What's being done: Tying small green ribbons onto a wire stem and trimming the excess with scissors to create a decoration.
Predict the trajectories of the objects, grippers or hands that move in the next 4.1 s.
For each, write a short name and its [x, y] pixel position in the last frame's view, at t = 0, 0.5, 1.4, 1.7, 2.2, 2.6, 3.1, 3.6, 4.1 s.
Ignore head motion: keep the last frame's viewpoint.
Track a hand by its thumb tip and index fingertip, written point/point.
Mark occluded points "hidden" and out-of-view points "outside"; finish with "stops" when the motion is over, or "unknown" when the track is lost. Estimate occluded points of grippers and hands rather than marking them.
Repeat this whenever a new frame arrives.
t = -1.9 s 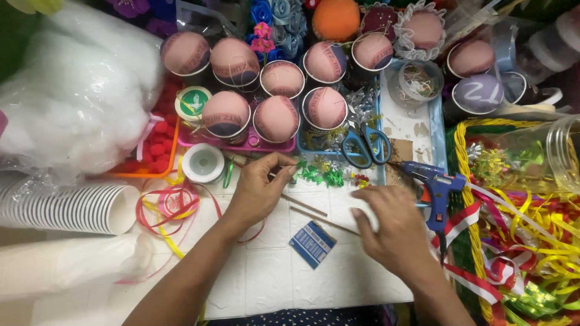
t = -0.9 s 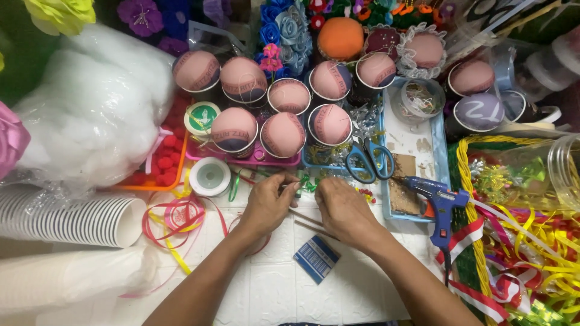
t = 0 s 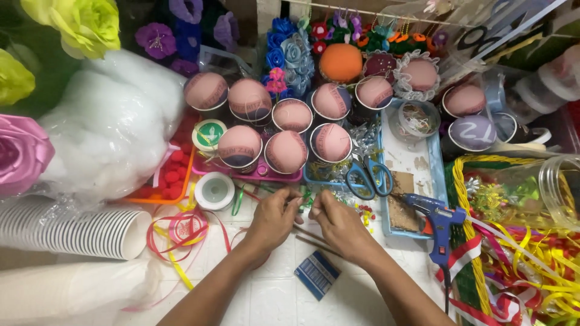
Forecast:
thin wire with small green ribbon bow: [305, 197] [300, 187] [287, 167] [284, 154] [336, 128] [303, 111] [330, 119] [319, 119] [333, 131]
left hand: [299, 199]/[302, 198] [289, 190]/[294, 189] [282, 175]/[285, 175] [281, 164]/[287, 160] [321, 135]/[328, 134] [295, 120]/[300, 122] [317, 128]/[323, 131] [313, 125]/[318, 124] [332, 135]/[341, 139]
right hand: [315, 211]/[316, 212] [315, 204]/[311, 206] [359, 221]/[358, 231] [360, 214]/[358, 217] [351, 170]/[354, 181] [375, 171]/[375, 186] [409, 172]/[397, 180] [397, 147]/[360, 152] [395, 141]/[351, 144]

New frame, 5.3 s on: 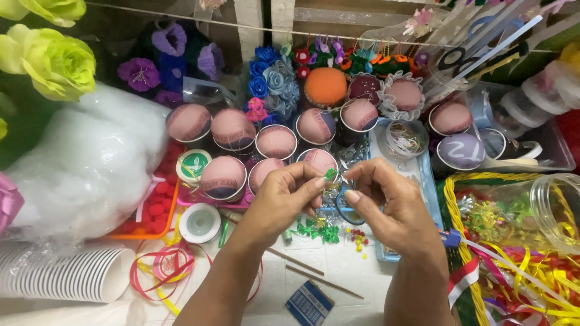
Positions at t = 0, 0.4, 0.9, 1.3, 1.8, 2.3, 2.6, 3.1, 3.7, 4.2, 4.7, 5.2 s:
thin wire with small green ribbon bow: [330, 175] [335, 185] [336, 185] [327, 168] [306, 155] [342, 175] [340, 177] [352, 208] [321, 178] [321, 178] [315, 181] [311, 192]
left hand: [325, 181]/[328, 184] [333, 191]/[337, 193] [333, 185]/[340, 189] [320, 175]/[326, 175] [299, 162]/[305, 161] [332, 181]/[339, 183] [328, 181]/[335, 186] [342, 213]/[339, 222] [311, 183]/[306, 192] [309, 183]/[311, 190] [306, 187]/[305, 192] [304, 199]/[296, 202]
right hand: [349, 195]/[343, 183] [341, 183]/[335, 186] [344, 176]/[340, 186] [344, 182]/[337, 176] [364, 183]/[362, 193] [348, 189]/[345, 198] [343, 190]/[339, 197] [356, 197]/[361, 205] [330, 208]/[335, 212] [316, 210]/[324, 213] [313, 211]/[323, 216] [312, 214]/[321, 218]

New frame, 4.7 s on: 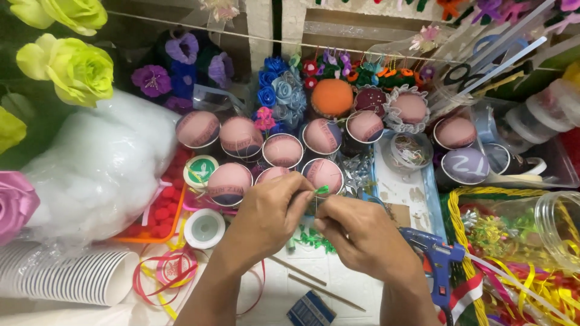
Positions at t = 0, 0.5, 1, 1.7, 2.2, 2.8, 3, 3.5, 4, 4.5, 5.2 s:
thin wire with small green ribbon bow: [322, 191] [317, 202] [323, 218] [311, 189] [312, 219] [321, 183] [323, 183] [300, 166] [333, 185] [334, 188] [327, 198]
left hand: [312, 197]/[312, 202] [310, 208]/[302, 211] [317, 235]/[311, 236] [305, 200]/[304, 202] [311, 218]/[308, 219] [310, 188]/[316, 188] [311, 188]/[317, 187] [292, 175]/[299, 171] [318, 190]/[321, 183] [322, 195]/[331, 192] [320, 189]/[332, 202]
right hand: [318, 220]/[329, 226] [318, 224]/[326, 228] [326, 221]/[334, 227] [316, 231]/[323, 238] [315, 229]/[320, 235] [318, 217]/[301, 202] [314, 207]/[313, 221] [330, 199]/[328, 213] [329, 210]/[321, 166] [336, 198]/[331, 184] [338, 193]/[332, 188]

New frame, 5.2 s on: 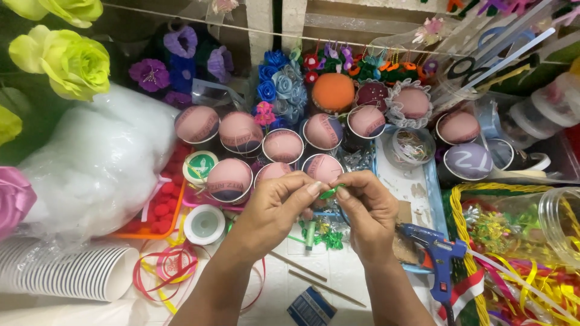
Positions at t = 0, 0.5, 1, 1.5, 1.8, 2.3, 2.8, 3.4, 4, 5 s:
thin wire with small green ribbon bow: [328, 193] [331, 192] [329, 188] [333, 187] [335, 191] [339, 181] [339, 179] [331, 193] [333, 197] [314, 261]
left hand: [320, 184]/[332, 197] [328, 192]/[333, 193] [326, 185]/[334, 189] [331, 185]/[333, 185] [334, 185]/[337, 184] [334, 179]/[335, 183] [333, 181]/[334, 183] [332, 192]/[333, 192] [330, 199]/[329, 197] [310, 268]/[317, 253]
right hand: [339, 188]/[332, 183] [338, 190]/[333, 186] [341, 187]/[336, 181] [340, 184]/[333, 180] [345, 182]/[341, 177] [343, 183]/[337, 176] [343, 183]/[340, 181] [341, 187]/[332, 193] [343, 187]/[335, 195] [322, 243]/[331, 263]

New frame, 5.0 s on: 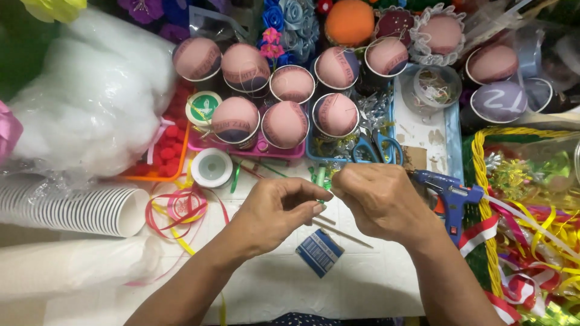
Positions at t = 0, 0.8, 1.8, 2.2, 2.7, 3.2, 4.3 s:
left hand: [319, 209]/[327, 195] [308, 237]/[315, 232] [280, 245]/[287, 239] [287, 244]/[293, 244] [288, 231]/[293, 231] [288, 216]/[294, 212] [295, 207]/[300, 205]
right hand: [334, 182]/[342, 202] [321, 188]/[331, 194] [311, 242]/[306, 246] [309, 230]/[298, 215] [294, 220]/[278, 206] [305, 207]/[289, 189] [309, 201]/[303, 202]

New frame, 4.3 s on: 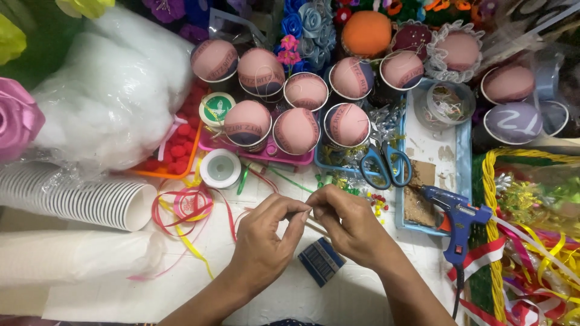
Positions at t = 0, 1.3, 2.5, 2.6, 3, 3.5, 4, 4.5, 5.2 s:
thin wire with small green ribbon bow: hidden hidden [295, 194] [294, 201] [305, 207] [306, 207] [310, 204] [310, 205] [304, 238]
left hand: [304, 213]/[309, 211] [309, 208]/[313, 201] [283, 180]/[290, 183] [283, 179]/[289, 182] [281, 173]/[284, 177] [283, 167]/[286, 171] [287, 168]/[288, 173] [288, 165]/[291, 172] [316, 203]/[324, 198]
right hand: [317, 208]/[312, 208] [317, 206]/[314, 205] [311, 209]/[306, 209] [312, 210]/[307, 213] [319, 209]/[311, 214] [322, 215]/[316, 218] [326, 222]/[319, 224] [329, 210]/[315, 209] [324, 189]/[312, 185]

